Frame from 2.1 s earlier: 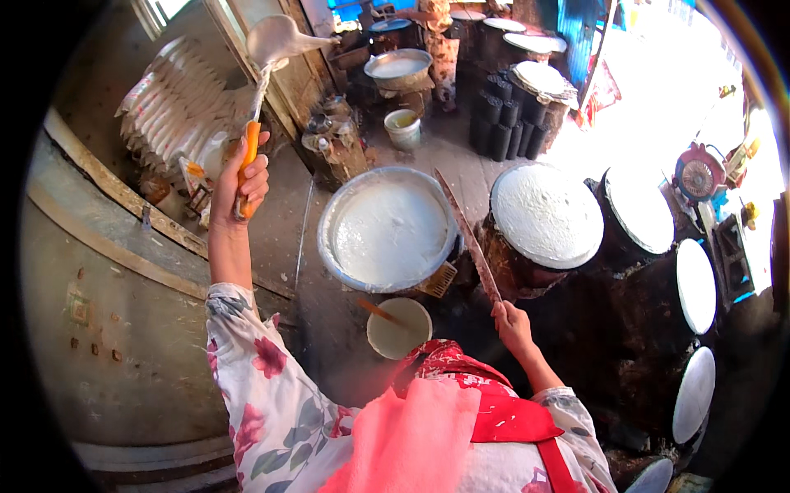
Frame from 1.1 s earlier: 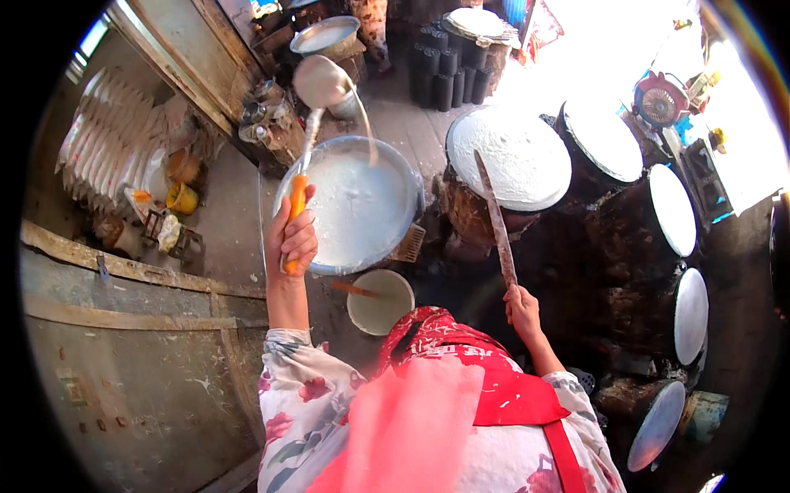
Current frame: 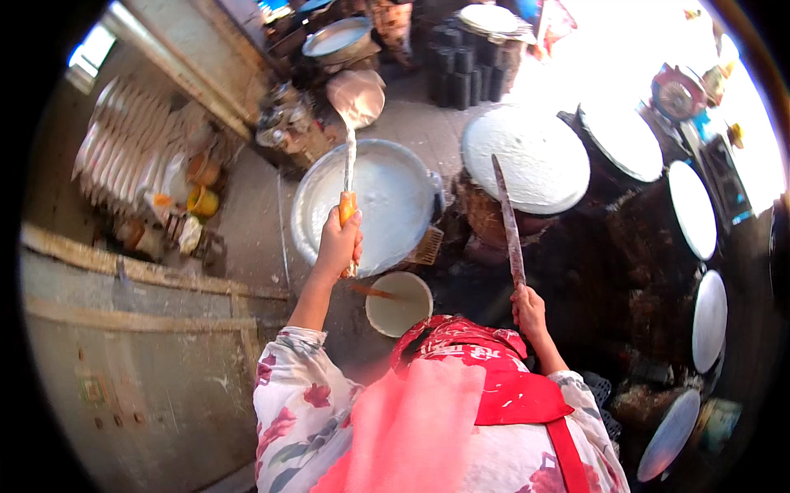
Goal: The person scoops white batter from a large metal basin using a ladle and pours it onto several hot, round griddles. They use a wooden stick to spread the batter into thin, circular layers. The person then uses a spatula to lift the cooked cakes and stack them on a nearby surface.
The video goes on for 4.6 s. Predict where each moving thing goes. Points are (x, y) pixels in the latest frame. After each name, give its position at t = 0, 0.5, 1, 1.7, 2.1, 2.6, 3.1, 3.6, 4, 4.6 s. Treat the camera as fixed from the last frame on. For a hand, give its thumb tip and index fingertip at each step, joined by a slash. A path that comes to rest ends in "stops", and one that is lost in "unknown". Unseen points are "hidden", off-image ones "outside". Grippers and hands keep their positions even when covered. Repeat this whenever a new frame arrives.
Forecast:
metal ladle with orange handle: (349, 173) (637, 208) (737, 317) (708, 331) (714, 305) (715, 276) (708, 268) (706, 256) (700, 253) (705, 259)
long flat spreading stick: (511, 228) (639, 274) (686, 371) (693, 356) (703, 341) (702, 354) (707, 325) (710, 347) (717, 334) (710, 311)
left hand: (358, 208)/(359, 209) (615, 200)/(630, 223) (734, 304)/(730, 323) (698, 323)/(706, 321) (702, 296)/(713, 293) (703, 271)/(713, 268) (695, 263)/(701, 254) (694, 261)/(700, 249) (689, 264)/(691, 252) (694, 270)/(695, 258)
right hand: (522, 286)/(514, 300) (615, 313)/(607, 318) (668, 373)/(661, 375) (678, 352)/(673, 356) (685, 342)/(682, 346) (687, 352)/(683, 353) (689, 345)/(688, 346) (696, 359)/(695, 359) (698, 358)/(698, 358) (700, 352)/(699, 350)

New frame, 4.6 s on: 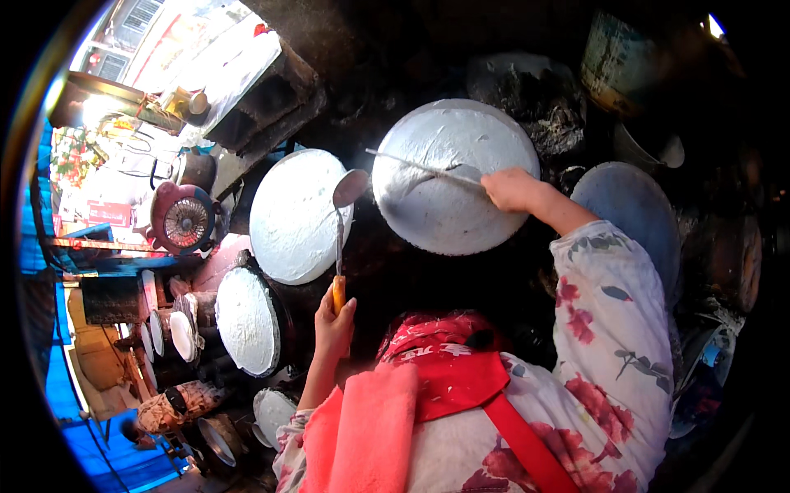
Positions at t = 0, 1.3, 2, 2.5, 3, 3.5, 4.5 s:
metal ladle with orange handle: (339, 253) (342, 249) (354, 248) (357, 245) (360, 247) (357, 245) (356, 227)
long flat spreading stick: (432, 171) (473, 238) (513, 223) (499, 198) (519, 178) (469, 179) (442, 207)
left hand: (354, 302)/(341, 281) (346, 298)/(342, 272) (351, 290)/(357, 279) (359, 285)/(363, 273) (359, 288)/(364, 276) (354, 281)/(360, 273) (355, 248)/(363, 249)
right hand: (500, 193)/(498, 190) (482, 297)/(483, 304) (522, 273)/(527, 280) (510, 234)/(512, 239) (508, 235)/(509, 232) (506, 221)/(507, 219) (461, 243)/(465, 246)

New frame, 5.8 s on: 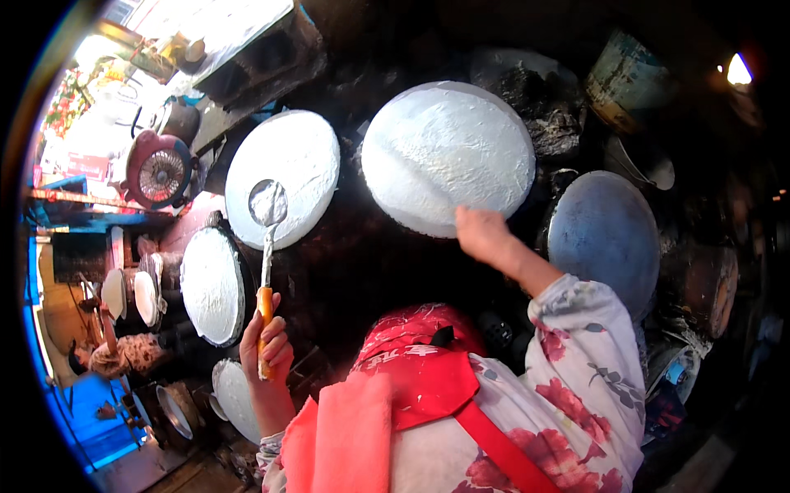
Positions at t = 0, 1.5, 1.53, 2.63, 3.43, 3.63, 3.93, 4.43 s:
metal ladle with orange handle: (267, 271) (281, 486) (280, 485) (234, 431) (278, 439) (297, 447) (321, 450) (284, 467)
long flat spreading stick: (426, 182) (232, 358) (228, 356) (117, 236) outside outside (611, 478) (375, 379)
thin round pancake: (211, 285) (211, 285) (211, 285) (195, 250) outside (558, 468) (551, 468) (551, 468)
left hand: (254, 316)/(274, 295) outside/(294, 488) outside/(294, 488) (250, 454)/(248, 439) (265, 454)/(280, 446) (281, 461)/(298, 453) (298, 466)/(319, 460) outside/(306, 481)
right hand: (468, 216)/(471, 217) (262, 339)/(263, 337) (256, 335)/(256, 333) (162, 271)/(169, 267) outside (576, 487)/(576, 481) (569, 487)/(568, 487) (420, 400)/(434, 396)

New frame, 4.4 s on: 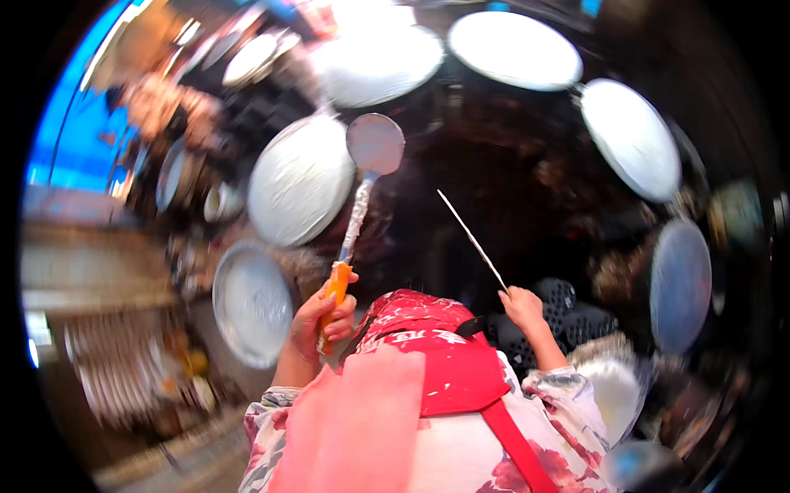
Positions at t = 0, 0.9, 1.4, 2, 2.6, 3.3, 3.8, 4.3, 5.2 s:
metal ladle with orange handle: (352, 234) (299, 327) (226, 346) (236, 344) (235, 192) (407, 59) (368, 68) (339, 87) (330, 119)
long flat spreading stick: (475, 245) (373, 285) (240, 300) (270, 261) (381, 144) (442, 69) (408, 55) (420, 47) (385, 67)
left hand: (330, 293)/(351, 276) (304, 340)/(314, 344) (237, 372)/(243, 364) (260, 353)/(263, 356) (230, 216)/(247, 204) (416, 83)/(401, 66) (380, 91)/(361, 76) (359, 109)/(337, 100) (352, 136)/(335, 134)
right hand: (501, 292)/(509, 300) (417, 303)/(428, 302) (283, 308)/(301, 321) (319, 281)/(335, 286) (401, 185)/(405, 190) (453, 103)/(459, 109) (436, 84)/(438, 87) (445, 71)/(446, 75) (436, 73)/(436, 74)

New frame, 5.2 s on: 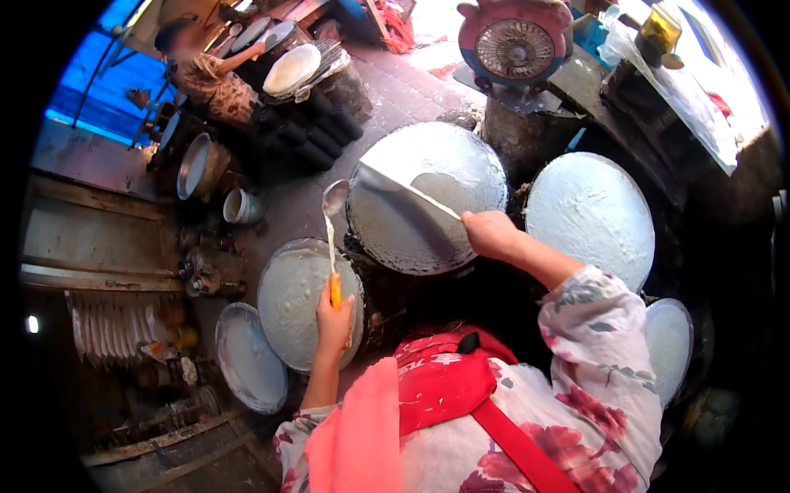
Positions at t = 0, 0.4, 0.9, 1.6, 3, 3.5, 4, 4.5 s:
metal ladle with orange handle: (332, 259) (328, 275) (327, 289) (378, 296) (332, 282) (343, 281) (339, 283) (352, 271)
long flat spreading stick: (417, 194) (413, 207) (439, 193) (494, 255) (454, 288) (483, 229) (464, 181) (455, 163)
left hand: (351, 296)/(335, 278) (348, 314)/(334, 297) (349, 327)/(336, 312) (382, 352)/(364, 322) (336, 320)/(340, 306) (342, 321)/(346, 312) (342, 322)/(345, 311) (350, 310)/(356, 303)
right hand: (476, 227)/(476, 225) (482, 226)/(481, 224) (506, 207)/(504, 204) (559, 294)/(567, 291) (477, 321)/(482, 323) (507, 282)/(509, 286) (489, 228)/(491, 234) (473, 200)/(470, 202)

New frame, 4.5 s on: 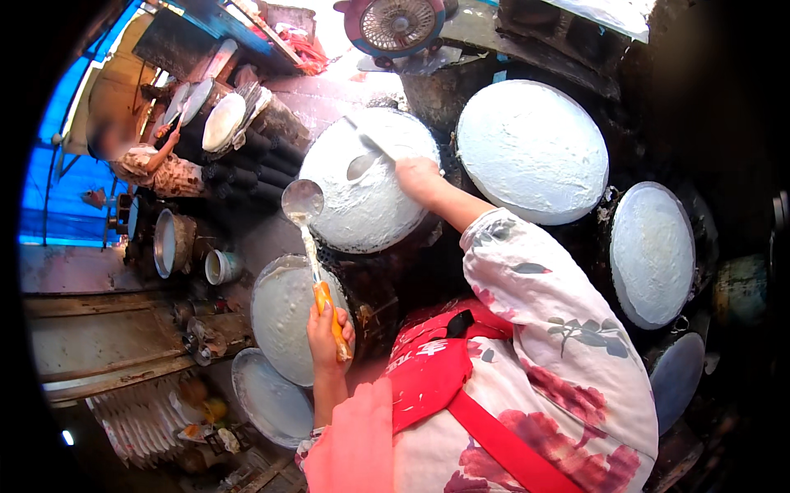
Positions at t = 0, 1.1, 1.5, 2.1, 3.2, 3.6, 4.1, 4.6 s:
metal ladle with orange handle: (315, 267) (314, 279) (319, 257) (309, 273) (261, 379) (271, 421) (305, 468) (308, 451)
long flat spreading stick: (377, 142) (378, 184) (396, 217) (342, 220) (388, 180) (406, 166) (372, 285) (350, 318)
left hand: (325, 304)/(330, 296) (325, 312)/(330, 309) (332, 282)/(333, 280) (312, 301)/(323, 288) (269, 407)/(273, 385) (282, 439)/(282, 423) (317, 478)/(315, 467) (324, 461)/(322, 450)
right hand: (405, 167)/(405, 171) (434, 195)/(436, 193) (429, 253)/(434, 254) (381, 262)/(390, 263) (422, 217)/(429, 217) (436, 210)/(445, 212) (429, 302)/(439, 296) (412, 342)/(423, 336)

